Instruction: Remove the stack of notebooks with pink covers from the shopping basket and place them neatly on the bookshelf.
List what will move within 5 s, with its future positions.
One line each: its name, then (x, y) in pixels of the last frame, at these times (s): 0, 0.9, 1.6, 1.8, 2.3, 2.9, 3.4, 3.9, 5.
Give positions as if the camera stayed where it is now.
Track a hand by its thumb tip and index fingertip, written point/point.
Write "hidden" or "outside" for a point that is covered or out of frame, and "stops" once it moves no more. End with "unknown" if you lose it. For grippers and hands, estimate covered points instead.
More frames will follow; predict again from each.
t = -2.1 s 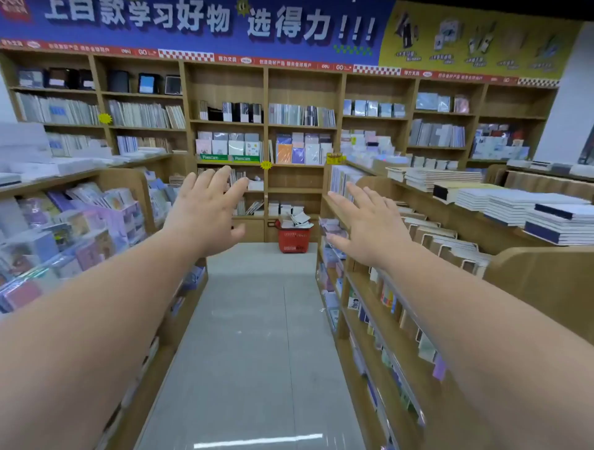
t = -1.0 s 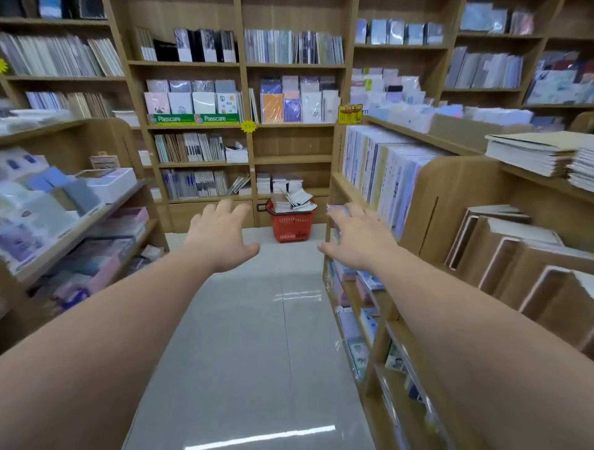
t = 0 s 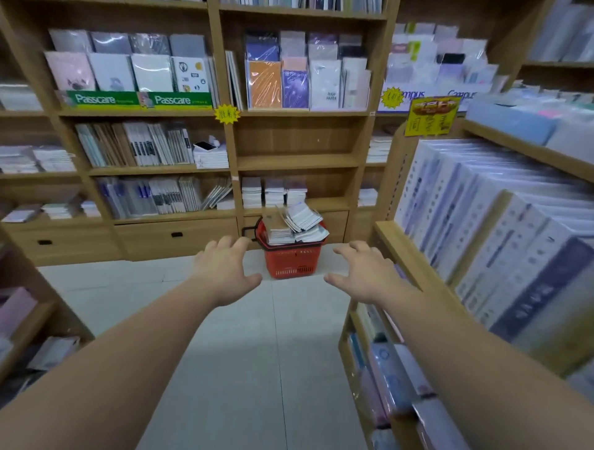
left hand: (262, 275)/(248, 240) (280, 181)/(274, 175) (303, 186)/(296, 189) (306, 189)/(301, 190) (300, 209)/(297, 210) (301, 211)/(296, 209) (299, 219)/(299, 211) (300, 212)/(296, 212) (301, 209)/(293, 213)
right hand: (322, 274)/(333, 249) (301, 184)/(307, 182) (317, 184)/(321, 187) (316, 188)/(320, 192) (305, 202)/(312, 210) (301, 206)/(310, 205) stops

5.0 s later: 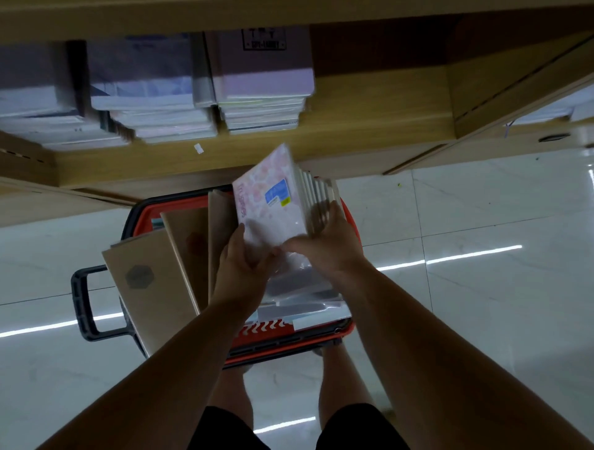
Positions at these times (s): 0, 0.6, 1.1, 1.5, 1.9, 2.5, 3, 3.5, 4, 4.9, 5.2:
stack of pink-covered notebooks: (279, 213) (295, 217) (308, 221) (323, 218) (344, 215) (415, 189) (428, 129) (416, 99) (417, 98) (436, 48) (434, 46)
left hand: (281, 246)/(253, 224) (299, 249)/(296, 239) (299, 241)/(290, 230) (311, 251)/(279, 230) (321, 244)/(276, 215) (394, 215)/(370, 188) (419, 148)/(401, 139) (428, 119)/(409, 123) (410, 113)/(389, 111) (421, 81)/(421, 83) (427, 65)/(411, 72)
right hand: (284, 247)/(312, 214) (310, 252)/(339, 217) (334, 249)/(333, 218) (347, 245)/(343, 222) (364, 252)/(358, 226) (459, 231)/(445, 194) (455, 160)/(456, 137) (443, 123)/(440, 103) (448, 147)/(423, 157) (458, 114)/(449, 100) (441, 126)/(450, 102)

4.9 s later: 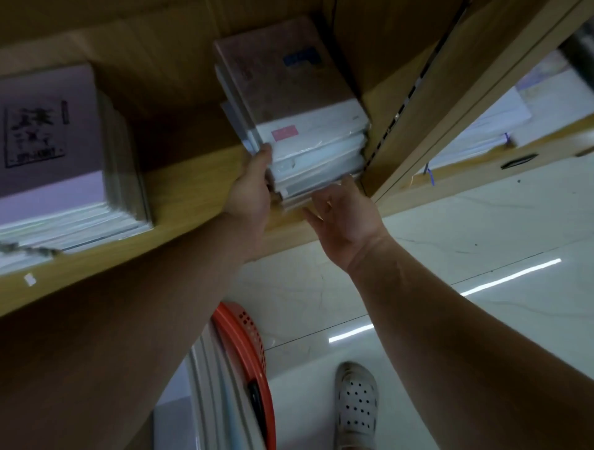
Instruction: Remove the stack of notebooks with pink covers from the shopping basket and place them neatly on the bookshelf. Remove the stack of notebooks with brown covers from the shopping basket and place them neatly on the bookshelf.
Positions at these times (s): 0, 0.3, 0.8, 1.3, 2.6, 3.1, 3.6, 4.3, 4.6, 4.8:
stack of pink-covered notebooks: (293, 104) (295, 102) (304, 104) (305, 103) (292, 127) stops
stack of brown-covered notebooks: outside outside outside outside outside outside outside (31, 446) outside outside
left hand: (268, 149)/(280, 149) (271, 128)/(274, 137) (246, 117)/(262, 123) (245, 88)/(275, 106) (229, 160)/(224, 140) (3, 421)/(14, 394) outside outside (5, 446)/outside outside
right hand: (317, 184)/(321, 162) (312, 200)/(323, 163) (299, 213)/(307, 172) (307, 206)/(323, 180) (284, 215)/(319, 180) (119, 397)/(138, 355) outside/(100, 377) outside/(111, 379) outside/(62, 418) outside/(39, 408)

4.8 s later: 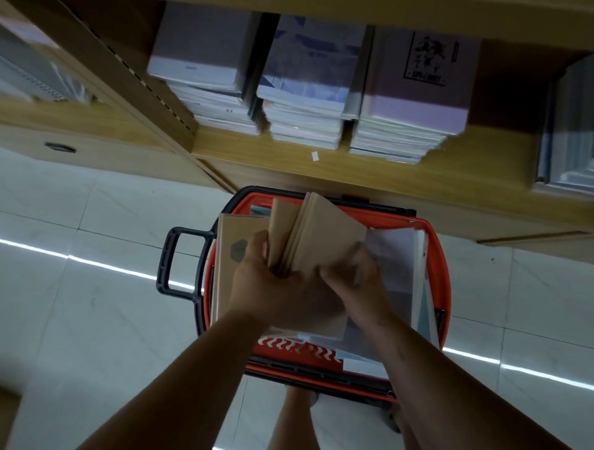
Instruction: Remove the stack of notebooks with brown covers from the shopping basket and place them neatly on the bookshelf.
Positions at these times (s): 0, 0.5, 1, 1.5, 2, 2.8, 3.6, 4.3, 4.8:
stack of brown-covered notebooks: (299, 269) (265, 281) (279, 274) (273, 271) (272, 276) (280, 275) (304, 263) (371, 265) (521, 223)
left hand: (302, 272)/(283, 238) (245, 284)/(220, 249) (263, 280)/(258, 247) (257, 275)/(252, 246) (251, 274)/(239, 242) (256, 273)/(244, 231) (280, 258)/(268, 218) (338, 254)/(300, 192) (500, 205)/(467, 156)
right hand: (316, 270)/(338, 246) (273, 276)/(297, 248) (290, 266)/(302, 253) (275, 268)/(293, 244) (296, 258)/(304, 244) (299, 264)/(303, 249) (319, 255)/(326, 233) (387, 256)/(398, 213) (537, 220)/(548, 204)

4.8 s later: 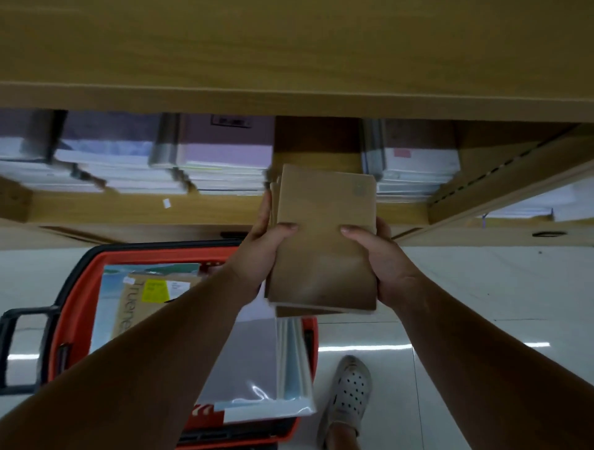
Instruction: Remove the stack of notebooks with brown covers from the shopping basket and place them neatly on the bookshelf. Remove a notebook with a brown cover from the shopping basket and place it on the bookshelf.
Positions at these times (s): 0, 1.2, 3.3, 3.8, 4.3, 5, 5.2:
stack of brown-covered notebooks: (324, 238) (323, 197) (330, 133) (330, 133) (332, 132) (345, 144) (345, 144)
left hand: (297, 226)/(273, 186) (306, 220)/(293, 188) (300, 184)/(298, 181) (296, 158)/(297, 164) (309, 158)/(295, 152) (122, 328)/(104, 306) (135, 349)/(111, 312)
right hand: (339, 233)/(358, 214) (332, 248)/(339, 226) (329, 219)/(342, 186) (340, 225)/(355, 189) (339, 224)/(360, 189) (166, 315)/(181, 289) (154, 344)/(178, 302)

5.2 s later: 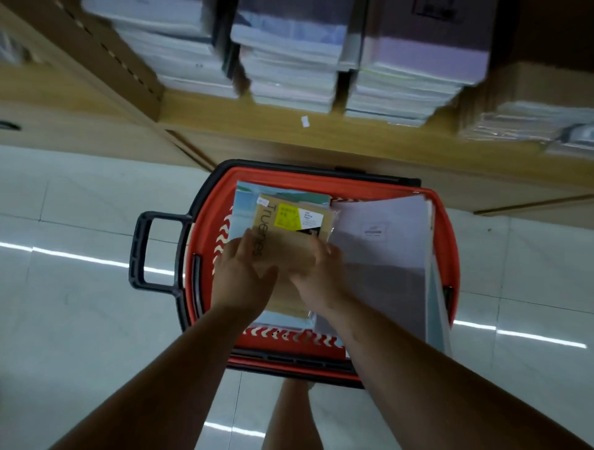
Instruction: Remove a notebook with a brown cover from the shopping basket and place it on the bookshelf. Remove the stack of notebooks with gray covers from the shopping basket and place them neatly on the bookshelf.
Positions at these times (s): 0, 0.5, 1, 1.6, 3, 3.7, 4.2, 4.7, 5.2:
brown notebook with yellow label: (288, 258) (288, 258) (329, 239) outside outside hidden hidden hidden hidden
left hand: (276, 271)/(248, 231) (276, 249)/(254, 230) (304, 230)/(303, 189) (546, 140)/(571, 80) (403, 252)/(384, 218) (406, 309)/(375, 266) (394, 318)/(383, 271) (394, 318)/(355, 277) (375, 313)/(342, 308)
right hand: (290, 270)/(308, 233) (315, 264)/(317, 231) (352, 236)/(379, 185) outside (447, 249)/(461, 250) (402, 312)/(439, 290) (399, 290)/(428, 250) (412, 294)/(425, 247) (402, 294)/(425, 247)

